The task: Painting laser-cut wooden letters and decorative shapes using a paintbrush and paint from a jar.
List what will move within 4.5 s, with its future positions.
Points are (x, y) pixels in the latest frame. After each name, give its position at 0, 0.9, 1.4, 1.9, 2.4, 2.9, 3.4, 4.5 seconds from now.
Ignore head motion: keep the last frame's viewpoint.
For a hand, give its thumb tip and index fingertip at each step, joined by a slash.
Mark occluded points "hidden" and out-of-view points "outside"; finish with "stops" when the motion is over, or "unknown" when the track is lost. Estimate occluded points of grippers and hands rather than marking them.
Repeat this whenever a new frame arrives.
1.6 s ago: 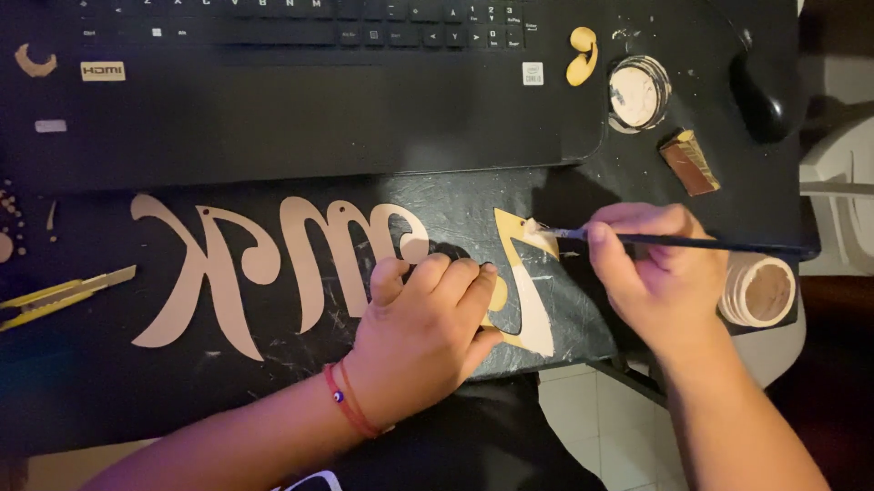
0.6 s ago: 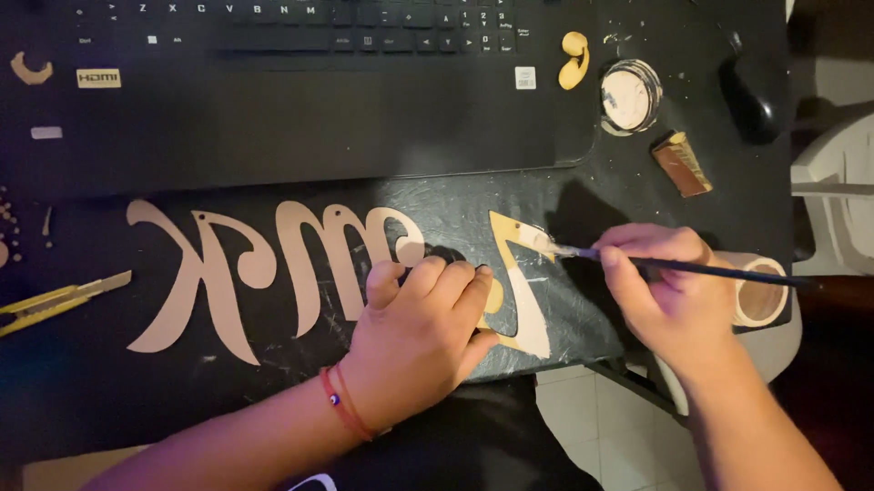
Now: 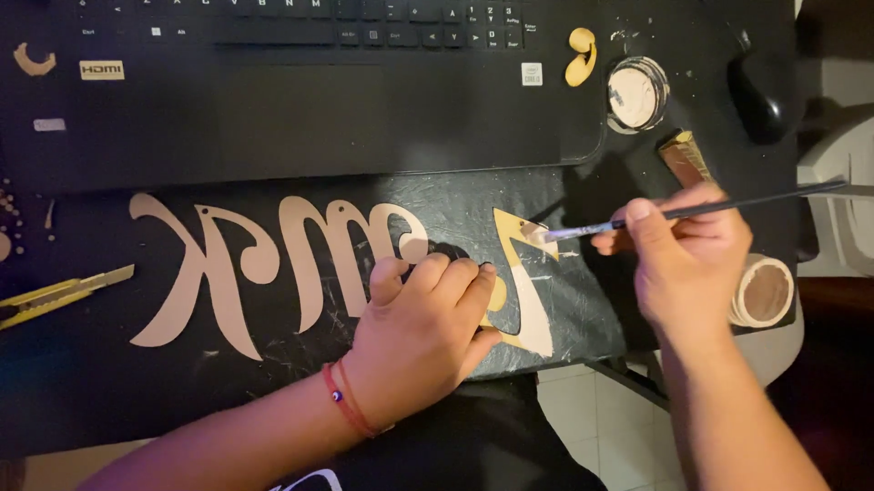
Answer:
black-handled paintbrush: (683, 211) (674, 257) (694, 272) (705, 292) (688, 293) (663, 320) (666, 321) outside
right hand: (636, 200)/(661, 222) (625, 239)/(647, 252) (640, 255)/(660, 265) (639, 266)/(658, 276) (628, 273)/(647, 281) (616, 293)/(633, 303) (624, 298)/(638, 306) outside

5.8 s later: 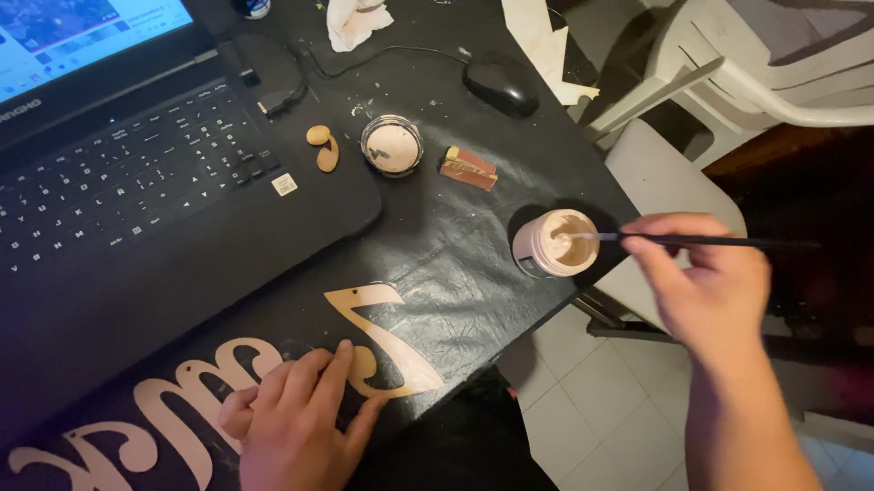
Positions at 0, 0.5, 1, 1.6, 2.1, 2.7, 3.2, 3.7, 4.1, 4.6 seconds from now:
black-handled paintbrush: (690, 240) (537, 257) (411, 283) (415, 284) (384, 267) (376, 260) (381, 264) (375, 263) (374, 263) (394, 264)
left hand: (381, 393)/(345, 346) (374, 407)/(329, 360) (366, 403)/(317, 363) stops
right hand: (629, 235)/(644, 231) (563, 263)/(565, 248) (384, 288)/(396, 286) (386, 287)/(401, 287) (374, 264)/(387, 264) (366, 254)/(381, 253) (369, 260)/(383, 258) (363, 259)/(377, 261) (362, 259)/(375, 261) (368, 269)/(377, 271)

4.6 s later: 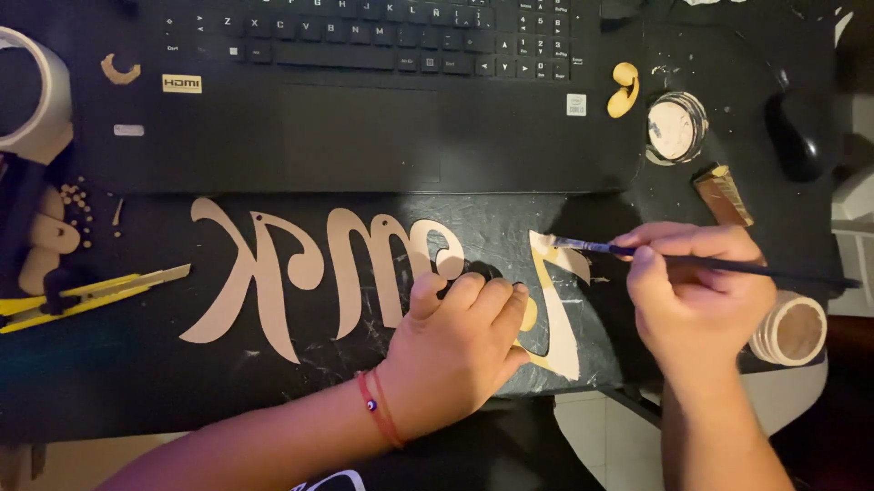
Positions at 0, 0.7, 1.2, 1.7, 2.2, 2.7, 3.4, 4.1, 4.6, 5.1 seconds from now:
black-handled paintbrush: (694, 261) (710, 274) (708, 278) (711, 281) (714, 285) (714, 293) (701, 285) (675, 292) (673, 299) (653, 308)
right hand: (645, 245)/(665, 255) (662, 248)/(680, 264) (662, 255)/(684, 270) (663, 257)/(683, 272) (674, 261)/(690, 278) (668, 274)/(680, 292) (666, 260)/(684, 276) (638, 277)/(660, 283) (623, 278)/(641, 288) (605, 284)/(616, 292)

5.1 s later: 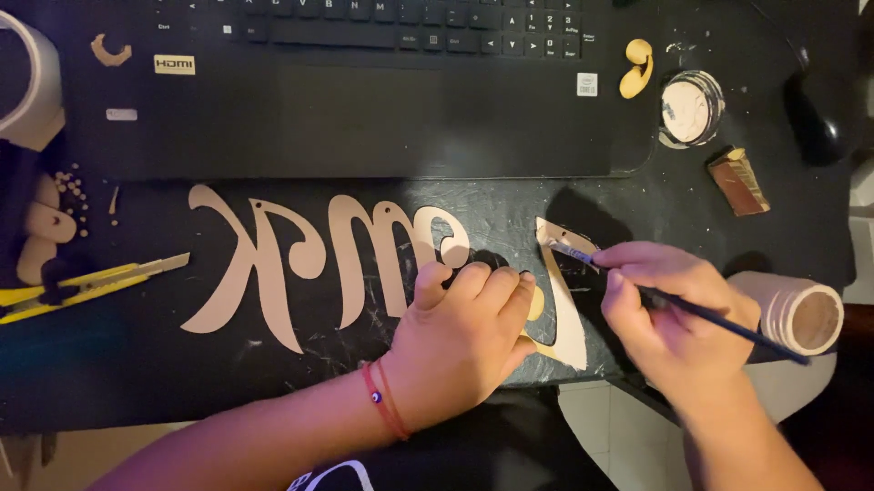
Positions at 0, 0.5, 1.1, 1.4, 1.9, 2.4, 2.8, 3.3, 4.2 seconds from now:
black-handled paintbrush: (666, 297) (703, 294) (672, 289) (659, 322) (701, 318) (679, 320) (704, 342) (681, 325) (719, 285)
right hand: (616, 274)/(627, 281) (649, 289)/(665, 284) (619, 282)/(627, 273) (616, 307)/(619, 308) (645, 311)/(650, 309) (624, 304)/(634, 308) (647, 335)/(647, 326) (632, 320)/(632, 314) (663, 282)/(678, 280)

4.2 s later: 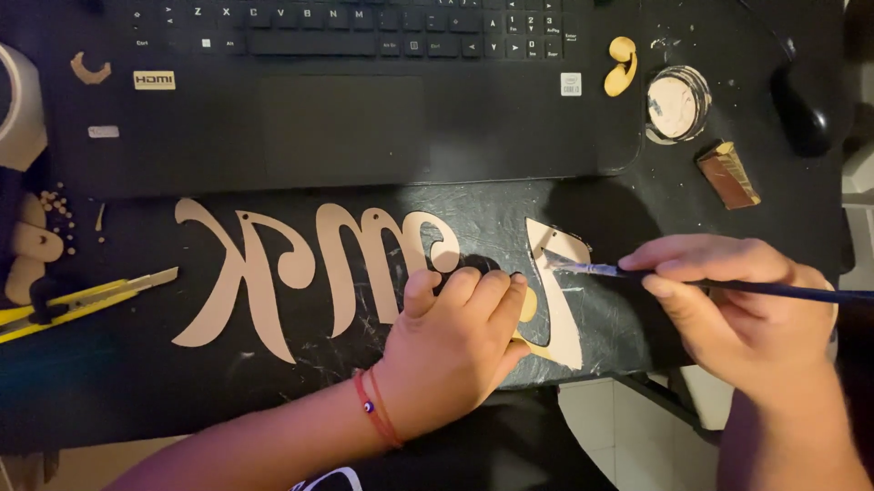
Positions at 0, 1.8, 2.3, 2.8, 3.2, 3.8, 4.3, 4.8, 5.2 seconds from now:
black-handled paintbrush: (705, 281) outside outside (849, 473) outside outside outside (817, 483) (708, 452)
right hand: (650, 279)/(664, 276) outside outside outside/(842, 475) outside outside outside (806, 490)/outside (663, 415)/(678, 429)

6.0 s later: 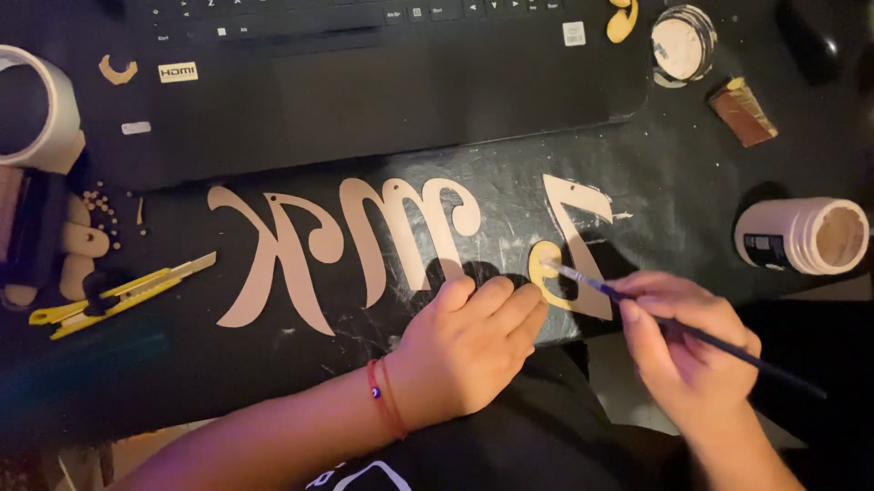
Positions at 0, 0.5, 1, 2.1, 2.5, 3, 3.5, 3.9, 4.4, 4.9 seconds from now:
black-handled paintbrush: (675, 325) (685, 326) (679, 321) (686, 292) (688, 299) (689, 308) (703, 313) (709, 301) stops
right hand: (627, 307)/(642, 308) (636, 314)/(648, 313) (636, 300)/(650, 306) (656, 283)/(674, 286) (642, 290)/(658, 290) (631, 301)/(646, 303) (646, 306)/(667, 308) (652, 298)/(676, 295) (659, 311)/(684, 305) (655, 303)/(678, 301)

